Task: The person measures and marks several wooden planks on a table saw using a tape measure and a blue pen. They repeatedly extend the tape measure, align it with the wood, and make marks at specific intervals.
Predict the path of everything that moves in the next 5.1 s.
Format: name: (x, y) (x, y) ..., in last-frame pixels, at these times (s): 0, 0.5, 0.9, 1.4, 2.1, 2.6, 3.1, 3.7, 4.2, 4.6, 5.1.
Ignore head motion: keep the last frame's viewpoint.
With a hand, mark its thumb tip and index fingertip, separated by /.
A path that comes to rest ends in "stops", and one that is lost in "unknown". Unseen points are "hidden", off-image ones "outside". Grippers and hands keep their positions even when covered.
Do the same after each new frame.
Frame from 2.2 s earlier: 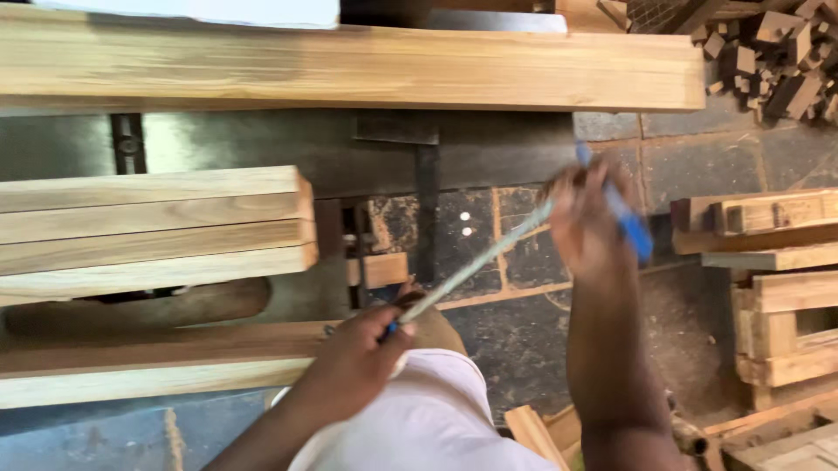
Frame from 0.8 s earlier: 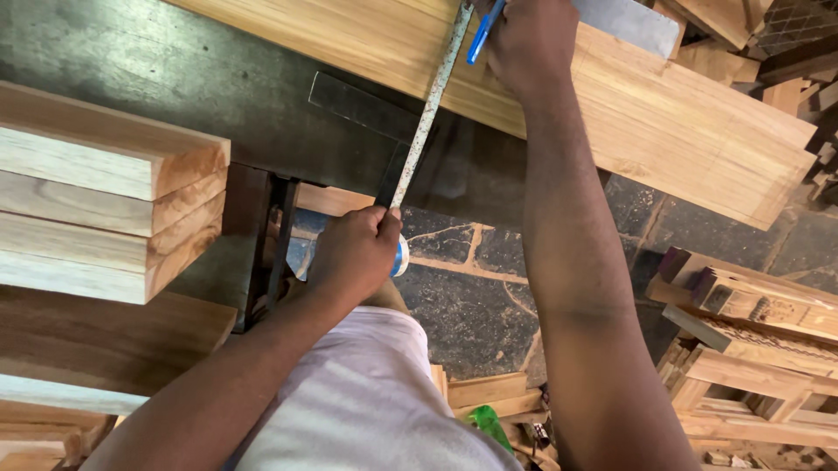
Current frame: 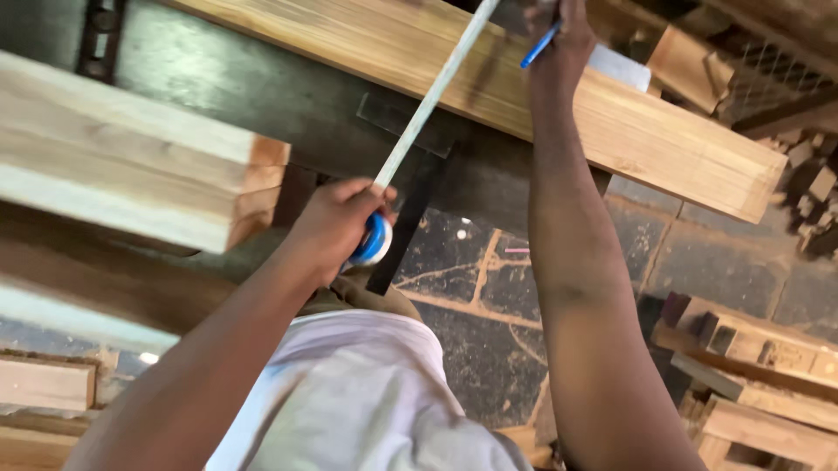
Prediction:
tape measure with blue and white case: (406, 141) (373, 271) (262, 305) (294, 231) (303, 226) (311, 227) (294, 228) (289, 229) stops
blue pen: (541, 46) (540, 283) (473, 374) (447, 323) (444, 318) (448, 323) (348, 345) (319, 324) stops
left hand: (378, 191)/(393, 199) (224, 291)/(220, 293) (176, 304)/(182, 278) (208, 206)/(206, 209) (206, 202)/(214, 206) (203, 189)/(222, 198) (198, 204)/(214, 202) (194, 208)/(213, 204) stops
right hand: (552, 4)/outside (550, 289)/(531, 230) (442, 348)/(450, 339) (438, 284)/(445, 273) (436, 281)/(446, 269) (444, 287)/(454, 273) (337, 305)/(330, 287) (309, 286)/(310, 275) stops

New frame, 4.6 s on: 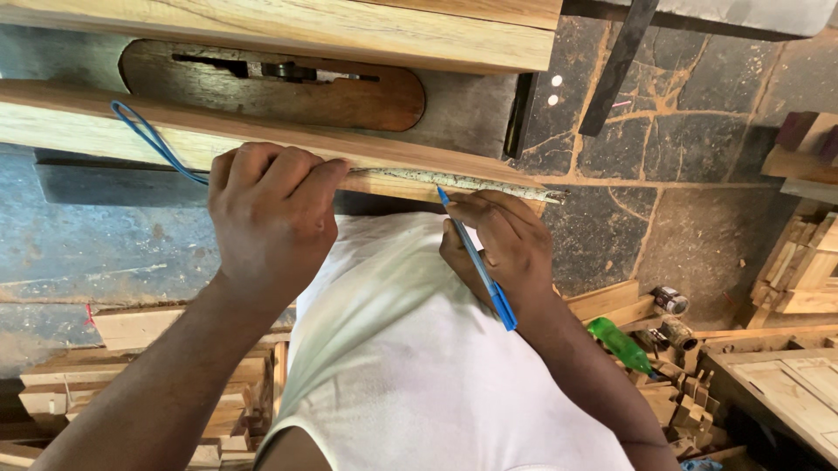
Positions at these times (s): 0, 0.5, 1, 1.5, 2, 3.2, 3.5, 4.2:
tape measure with blue and white case: (419, 175) (419, 176) (418, 176) (418, 176) (422, 177) (374, 178) (372, 179) (382, 180)
blue pen: (477, 259) (476, 259) (475, 260) (473, 260) (476, 261) (587, 217) stops
left hand: (327, 172)/(342, 164) (325, 175)/(343, 166) (326, 173)/(342, 166) (327, 174)/(341, 167) (327, 173)/(343, 165) (249, 175)/(269, 170) (262, 167)/(274, 170) (267, 169)/(282, 170)
right hand: (448, 223)/(457, 211) (447, 224)/(457, 212) (445, 225)/(455, 212) (447, 224)/(455, 211) (451, 231)/(461, 219) (530, 185)/(538, 176) stops

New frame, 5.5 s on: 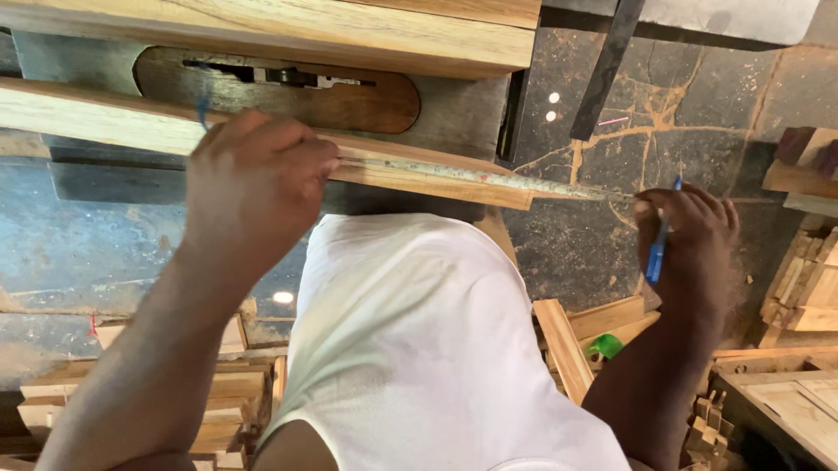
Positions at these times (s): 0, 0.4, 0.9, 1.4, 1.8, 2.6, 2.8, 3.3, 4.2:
tape measure with blue and white case: (452, 173) (464, 174) (461, 172) (461, 172) (474, 173) stops
blue pen: (663, 229) (565, 217) (564, 213) (561, 214) (505, 249) (476, 244) stops
right hand: (638, 204)/(639, 205) (541, 185)/(546, 182) (540, 179)/(543, 176) (534, 183)/(545, 174) (476, 212)/(473, 187) (442, 211)/(453, 204) (443, 210)/(453, 203) stops

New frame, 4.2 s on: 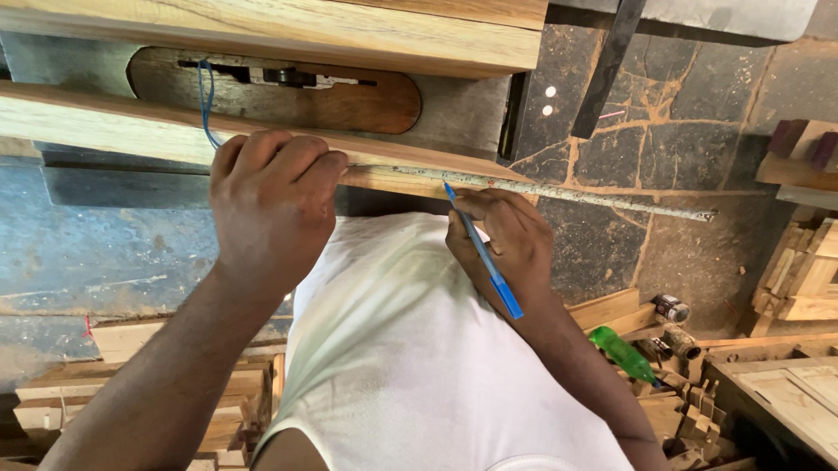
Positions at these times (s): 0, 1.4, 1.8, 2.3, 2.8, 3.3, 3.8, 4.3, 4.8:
tape measure with blue and white case: (484, 181) (484, 183) (487, 182) (499, 179) (387, 283) (363, 240) (373, 165) (385, 159) (384, 158)
blue pen: (483, 250) (483, 251) (484, 251) (673, 238) (529, 311) (540, 291) (627, 256) (638, 245) (640, 245)
left hand: (326, 167)/(341, 163) (324, 159)/(340, 161) (327, 164)/(341, 163) (349, 155)/(361, 157) (326, 292)/(314, 271) (252, 239)/(250, 221) (163, 121)/(152, 108) (164, 108)/(158, 106) (171, 108)/(156, 106)
right hand: (451, 216)/(459, 205) (450, 217)/(460, 209) (453, 217)/(461, 208) (641, 216)/(660, 204) (499, 299)/(501, 290) (509, 260)/(506, 251) (608, 229)/(612, 219) (602, 216)/(591, 217) (604, 212)/(590, 216)

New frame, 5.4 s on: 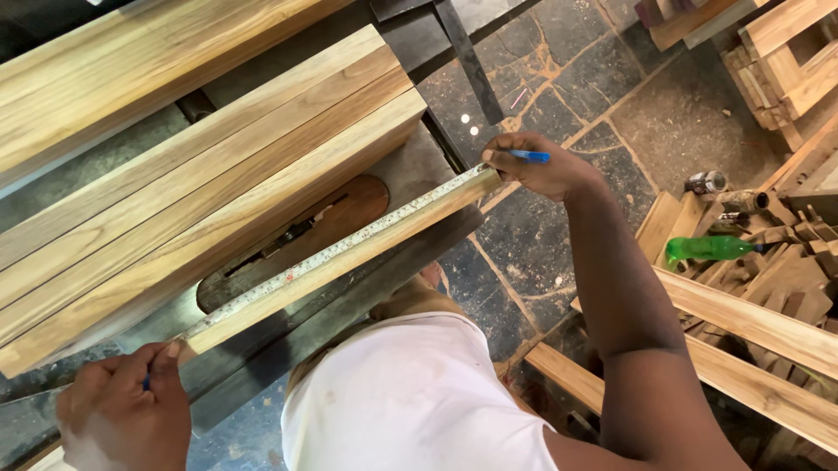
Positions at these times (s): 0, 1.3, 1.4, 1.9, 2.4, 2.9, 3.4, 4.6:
tape measure with blue and white case: (321, 256) (299, 262) (291, 267) (295, 266) stops
blue pen: (525, 156) (535, 149) (538, 149) (549, 143) stops
left hand: (171, 354)/(163, 354) (131, 360)/(115, 360) (109, 369)/(92, 369) (96, 378)/(84, 371) (96, 372)/(97, 365) (103, 373)/(103, 367) (102, 375)/(101, 370) (116, 371)/(111, 371)
right hand: (484, 158)/(482, 168) (492, 151)/(488, 158) (493, 150)/(489, 155) (503, 142)/(497, 149) stops

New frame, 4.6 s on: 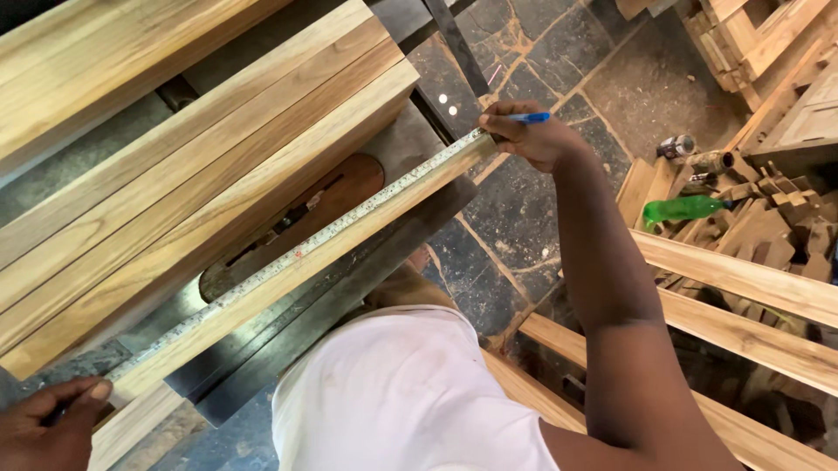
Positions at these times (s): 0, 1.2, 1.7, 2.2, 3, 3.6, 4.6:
tape measure with blue and white case: (288, 259) (297, 259) (275, 262) (284, 275) (257, 287) (262, 289) (272, 280)
blue pen: (524, 119) (389, 340) (335, 375) (302, 347) (300, 341) (300, 347) (305, 352)
left hand: (105, 385)/(100, 386) (120, 384)/(117, 380) (108, 388)/(111, 384) (116, 394)/(117, 390) (113, 416)/(113, 417) (113, 417)/(116, 414) (122, 413)/(126, 412)
right hand: (480, 120)/(475, 127) (345, 319)/(335, 305) (291, 360)/(275, 351) (267, 333)/(259, 325) (276, 310)/(273, 313) (278, 314)/(274, 316) (282, 318)/(277, 317)

